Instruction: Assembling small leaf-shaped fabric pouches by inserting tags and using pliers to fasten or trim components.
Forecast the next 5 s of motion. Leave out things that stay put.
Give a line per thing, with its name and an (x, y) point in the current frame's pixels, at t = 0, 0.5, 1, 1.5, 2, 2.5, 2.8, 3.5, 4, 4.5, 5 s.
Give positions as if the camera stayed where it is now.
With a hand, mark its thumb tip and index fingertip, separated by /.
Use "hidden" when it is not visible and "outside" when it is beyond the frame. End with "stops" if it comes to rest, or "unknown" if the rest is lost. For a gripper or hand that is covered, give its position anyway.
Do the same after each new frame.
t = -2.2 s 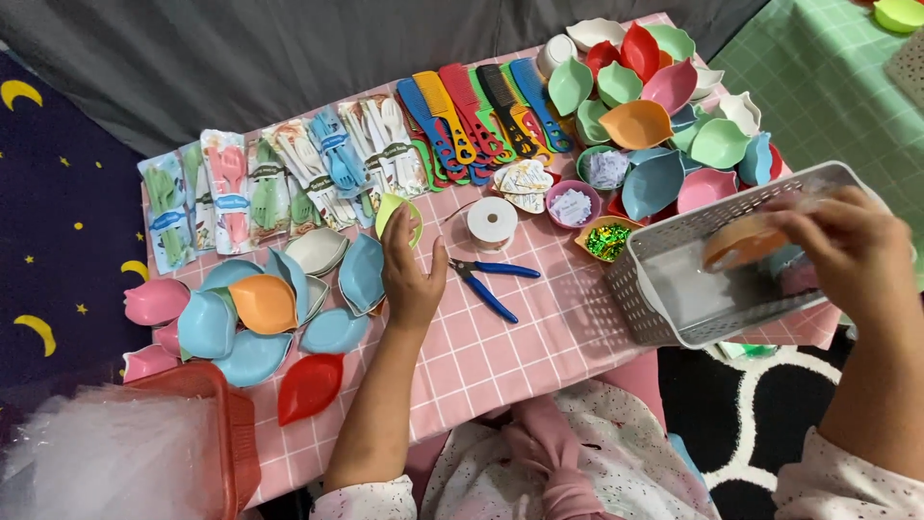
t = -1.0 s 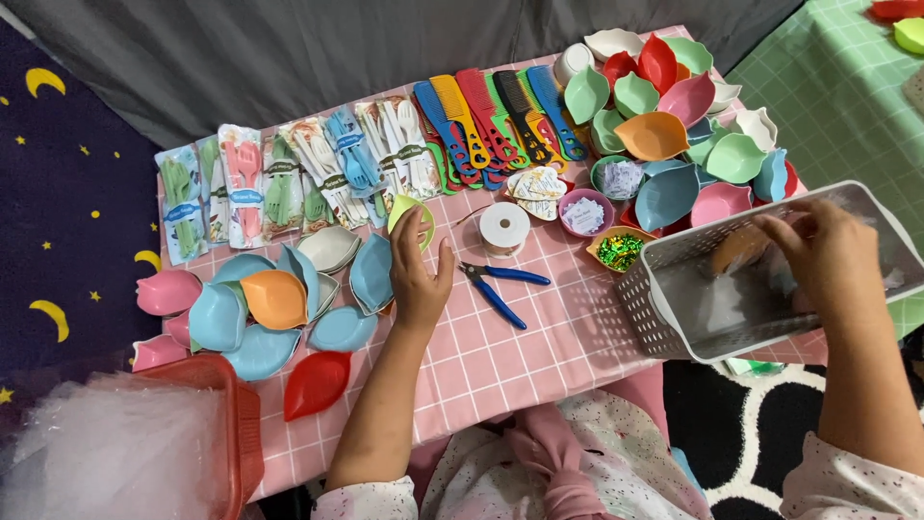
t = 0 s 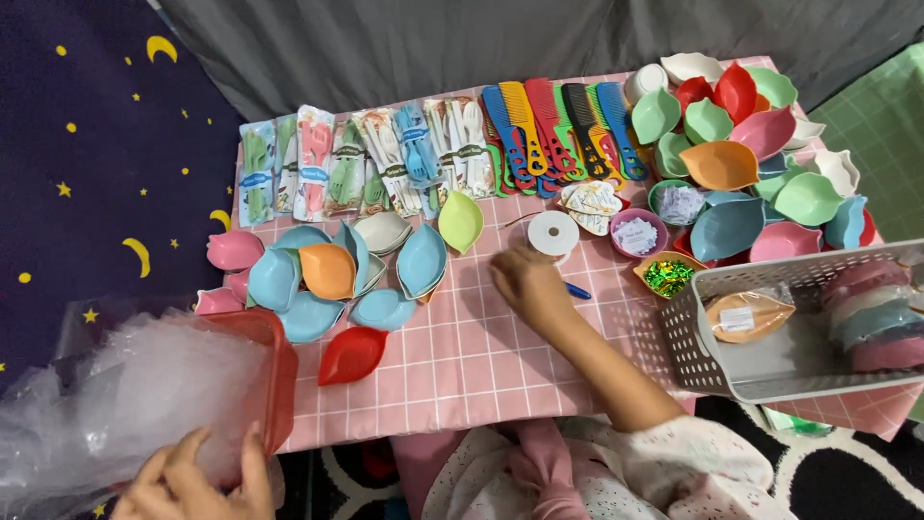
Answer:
lime green leaf dish: (459, 221) (459, 221) (463, 227) (523, 165) (517, 177) (488, 214) (486, 219) (491, 253) (494, 246) (495, 246) (504, 257)
small clear plastic bag: hidden hidden hidden (460, 308) (473, 265) (469, 277) (478, 303) (481, 285) (487, 283) (488, 283) (497, 291)
white heart-shaped tag: hidden hidden hidden hidden hidden hidden hidden hidden hidden (604, 205) (528, 201)
left hand: (245, 422)/(199, 436) (309, 404)/(245, 410) (201, 411)/(208, 417) (440, 270)/(457, 257) (476, 223)/(492, 222) (468, 228)/(445, 196) (466, 253)/(480, 233) (465, 230)/(498, 239) (467, 227)/(494, 237) (468, 228)/(495, 237) (482, 235)/(500, 240)
right hand: (492, 271)/(493, 266) (468, 248)/(480, 259) (485, 242)/(489, 224) (571, 142)/(558, 132) (547, 143)/(528, 138) (503, 183)/(493, 180) (503, 186)/(497, 184) (500, 212)/(495, 212) (603, 193)/(622, 193) (595, 199)/(619, 204) (541, 203)/(536, 190)

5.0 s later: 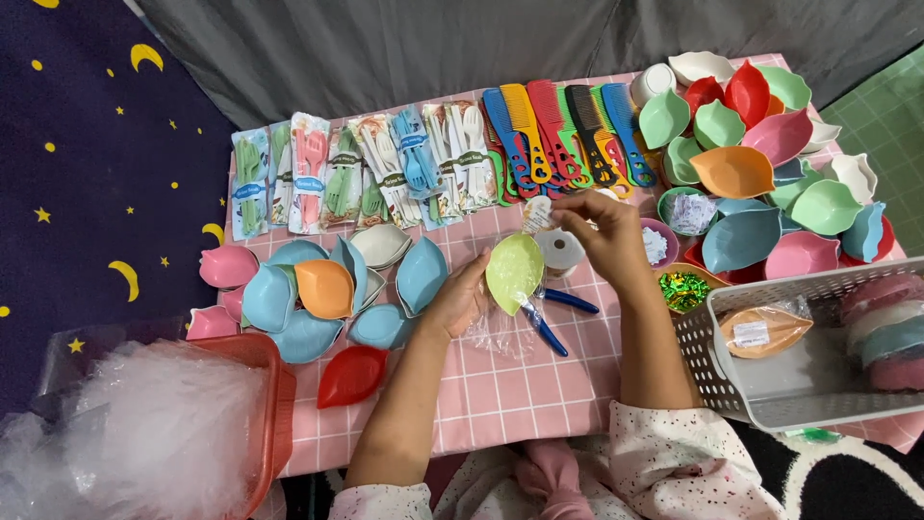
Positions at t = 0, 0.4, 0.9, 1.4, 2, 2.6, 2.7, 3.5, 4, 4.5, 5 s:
lime green leaf dish: (514, 272) (516, 276) (510, 274) (514, 274) (512, 285) (510, 293) (508, 283) (518, 303) (518, 297) (511, 281) (498, 296)
small clear plastic bag: (505, 303) (507, 304) (506, 304) (508, 304) (505, 299) (505, 297) (503, 295) (515, 296) (517, 286) (515, 274) (506, 279)
white heart-shaped tag: (539, 212) (525, 238) (506, 263) (511, 272) (509, 285) (509, 296) (507, 288) (516, 301) (515, 300) (508, 284) (494, 297)
left hand: (489, 246)/(508, 250) (493, 241)/(512, 253) (484, 243)/(496, 250) (491, 244)/(505, 243) (502, 264)/(513, 264) (499, 263)/(511, 266) (494, 258)/(506, 256) (506, 274)/(519, 268) (507, 276)/(518, 273) (506, 279)/(513, 245) (485, 252)/(499, 253)
right hand: (553, 215)/(547, 201) (549, 233)/(534, 224) (514, 250)/(516, 248) (518, 242)/(517, 239) (517, 248)/(520, 244) (518, 242)/(516, 234) (522, 247)/(523, 245) (525, 267)/(526, 264) (536, 259)/(536, 262) (532, 248)/(528, 224) (534, 258)/(528, 240)

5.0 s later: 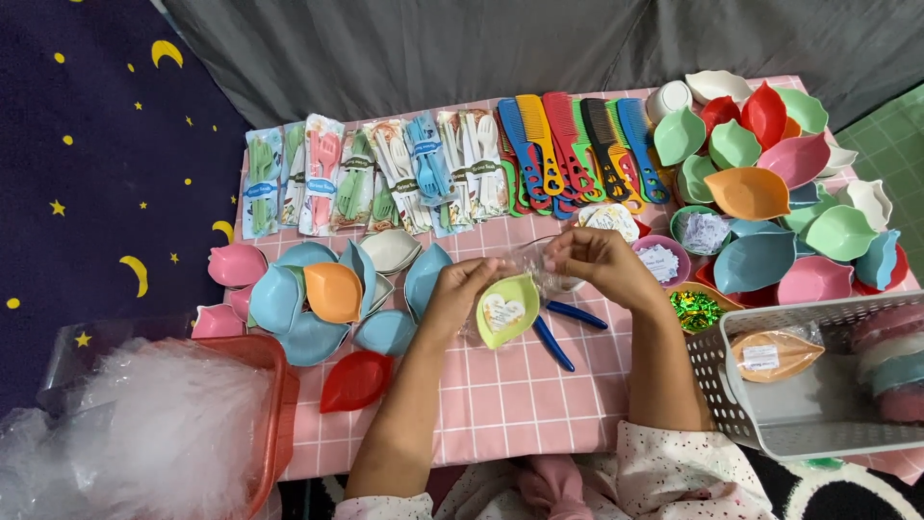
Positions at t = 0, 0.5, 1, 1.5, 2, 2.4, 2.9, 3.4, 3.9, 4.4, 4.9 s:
lime green leaf dish: (507, 311) (510, 334) (519, 335) (510, 330) (512, 332) (511, 335) (512, 327) (515, 293) (516, 255) (519, 248) (532, 263)
small clear plastic bag: (515, 293) (517, 317) (519, 320) (511, 316) (514, 320) (512, 320) (512, 314) (515, 282) (516, 245) (520, 239) (532, 253)
white heart-shaped tag: (502, 311) (503, 333) (513, 334) (504, 328) (507, 330) (505, 332) (506, 328) hidden hidden hidden (527, 266)
left hand: (495, 265)/(509, 267) (522, 294)/(530, 299) (518, 288)/(522, 284) (514, 286)/(515, 281) (518, 287)/(522, 289) (518, 288)/(524, 288) (512, 279)/(513, 271) (509, 259)/(511, 255) (502, 222)/(509, 216) (510, 218)/(515, 204) (522, 227)/(537, 224)
right hand: (544, 273)/(539, 255) (542, 278)/(525, 274) (529, 277)/(519, 284) (531, 287)/(519, 258) (526, 289)/(522, 281) (524, 287)/(509, 266) (518, 271)/(508, 274) (509, 245)/(499, 250) (520, 219)/(510, 180) (527, 214)/(518, 199) (537, 216)/(522, 208)

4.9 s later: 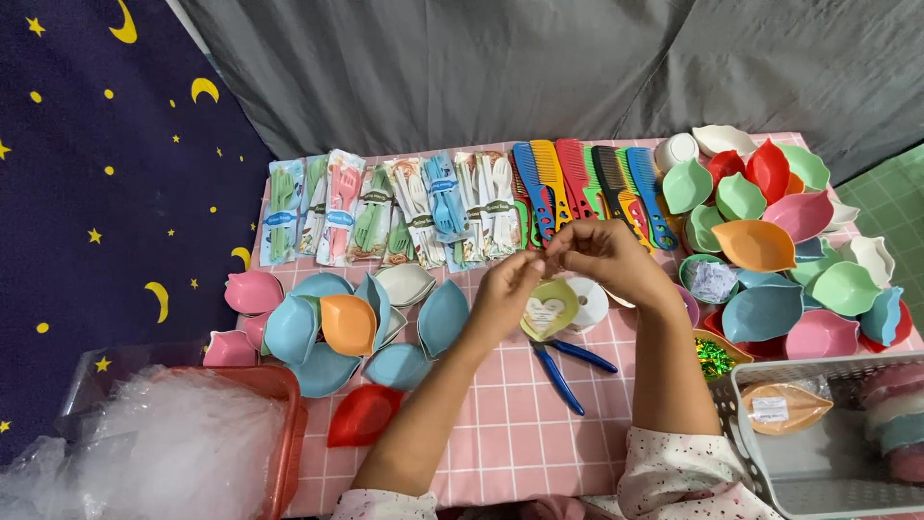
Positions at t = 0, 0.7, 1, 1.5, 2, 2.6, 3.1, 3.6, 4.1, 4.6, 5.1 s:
lime green leaf dish: (547, 309) (528, 315) (547, 321) (546, 325) (548, 309) (535, 307) (528, 306) (519, 317) (519, 317) (528, 312) (528, 309)
small clear plastic bag: (547, 299) (529, 303) (545, 309) (545, 313) (547, 299) (535, 298) (528, 298) (519, 307) (519, 308) (526, 304) (527, 301)
white heart-shaped tag: (543, 312) (522, 320) (542, 325) (541, 329) (545, 313) (532, 311) (525, 314) (516, 325) (517, 321) (525, 317) (527, 312)
left hand: (538, 274)/(552, 271) (530, 270)/(535, 265) (537, 279)/(545, 279) (545, 288)/(552, 281) (543, 279)/(547, 273) (521, 264)/(517, 264) (521, 268)/(523, 256) (518, 274)/(514, 267) (510, 270)/(506, 270) (512, 273)/(515, 266) (510, 271)/(508, 270)
right hand: (554, 264)/(539, 256) (548, 274)/(539, 264) (549, 281)/(542, 275) (548, 284)/(537, 281) (545, 266)/(536, 259) (532, 273)/(526, 269) (529, 268)/(519, 260) (522, 267)/(503, 254) (525, 276)/(518, 272) (532, 269)/(518, 261) (524, 272)/(523, 264)

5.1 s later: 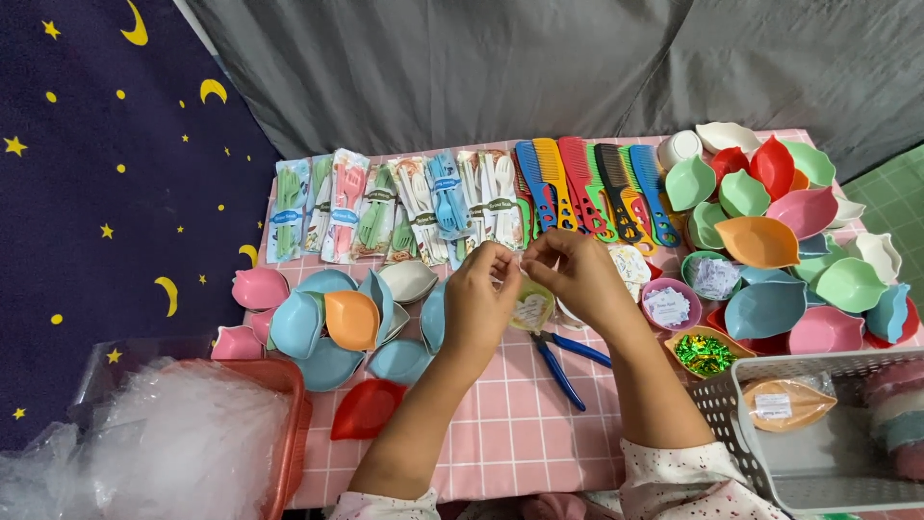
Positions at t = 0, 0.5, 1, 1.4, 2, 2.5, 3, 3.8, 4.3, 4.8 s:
lime green leaf dish: (530, 305) (523, 298) (525, 305) (520, 315) (513, 316) (502, 269) (514, 276) (507, 298) (510, 323) (514, 325)
small clear plastic bag: (528, 296) (523, 291) (525, 297) (522, 305) (514, 307) (502, 269) (514, 276) (507, 293) (514, 316) (516, 321)
white heart-shaped tag: (528, 308) (520, 302) (523, 312) (519, 330) (511, 330) (509, 282) (522, 287) (504, 310) (504, 332) (505, 350)
blue-handled pliers: (567, 358) (567, 358) (567, 358) (567, 358) (567, 358) (567, 358) (567, 358) (567, 358) (563, 359) (593, 355)
left hand: (511, 267)/(510, 266) (515, 261)/(516, 258) (524, 264)/(525, 263) (525, 265)/(541, 257) (519, 264)/(523, 275) (465, 224)/(482, 233) (476, 230)/(493, 237) (511, 250)/(517, 261) (536, 281)/(538, 287) (543, 285)/(542, 289)
right hand: (526, 268)/(525, 260) (533, 263)/(521, 259) (538, 264)/(528, 260) (529, 262)/(525, 256) (525, 255)/(523, 250) (491, 321)/(542, 262) (507, 307)/(541, 267) (570, 381)/(588, 346) (560, 398)/(583, 345) (594, 369)/(579, 346)

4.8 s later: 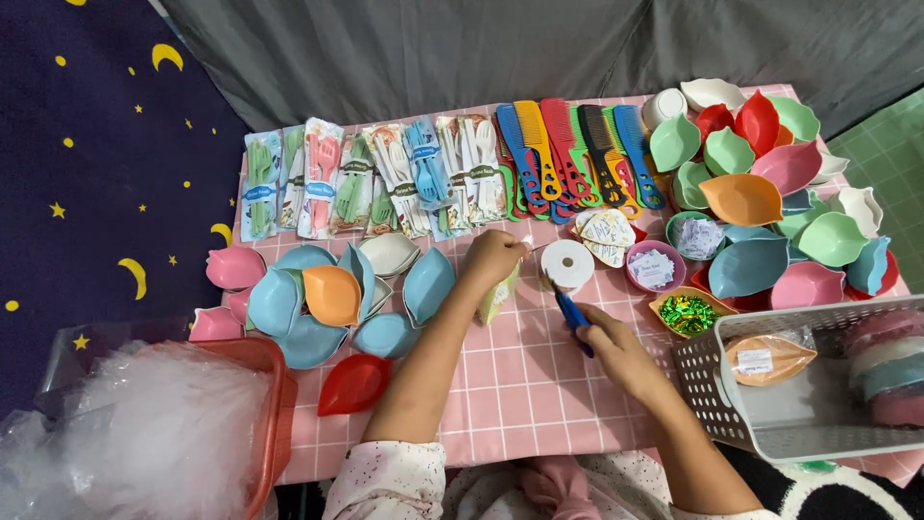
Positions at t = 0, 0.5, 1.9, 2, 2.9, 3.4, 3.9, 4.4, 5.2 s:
lime green leaf dish: (498, 293) (489, 326) (484, 321) (484, 321) (487, 326) (484, 326) stops
small clear plastic bag: (500, 289) (492, 317) (487, 314) (487, 314) (490, 318) (485, 319) stops
blue-handled pliers: (572, 313) (568, 316) (550, 295) (549, 295) (551, 295) (541, 293) (527, 296) (525, 294) (519, 309)
gold twist tie: (531, 250) (522, 280) (516, 275) (516, 275) (516, 275) (512, 272) (506, 272) stops
left hand: (526, 251)/(525, 256) (510, 282)/(513, 285) (506, 277)/(509, 286) (506, 277)/(510, 284) (511, 282)/(514, 289) (505, 276)/(507, 283) (499, 273)/(505, 278) (498, 277)/(502, 285) (499, 270)/(504, 278)
right hand: (578, 332)/(563, 310) (565, 329)/(563, 337) (555, 317)/(552, 314) (555, 316)/(551, 315) (550, 316)/(551, 317) (535, 317)/(544, 323) (525, 316)/(539, 319) (524, 315)/(540, 311) (521, 333)/(555, 299)

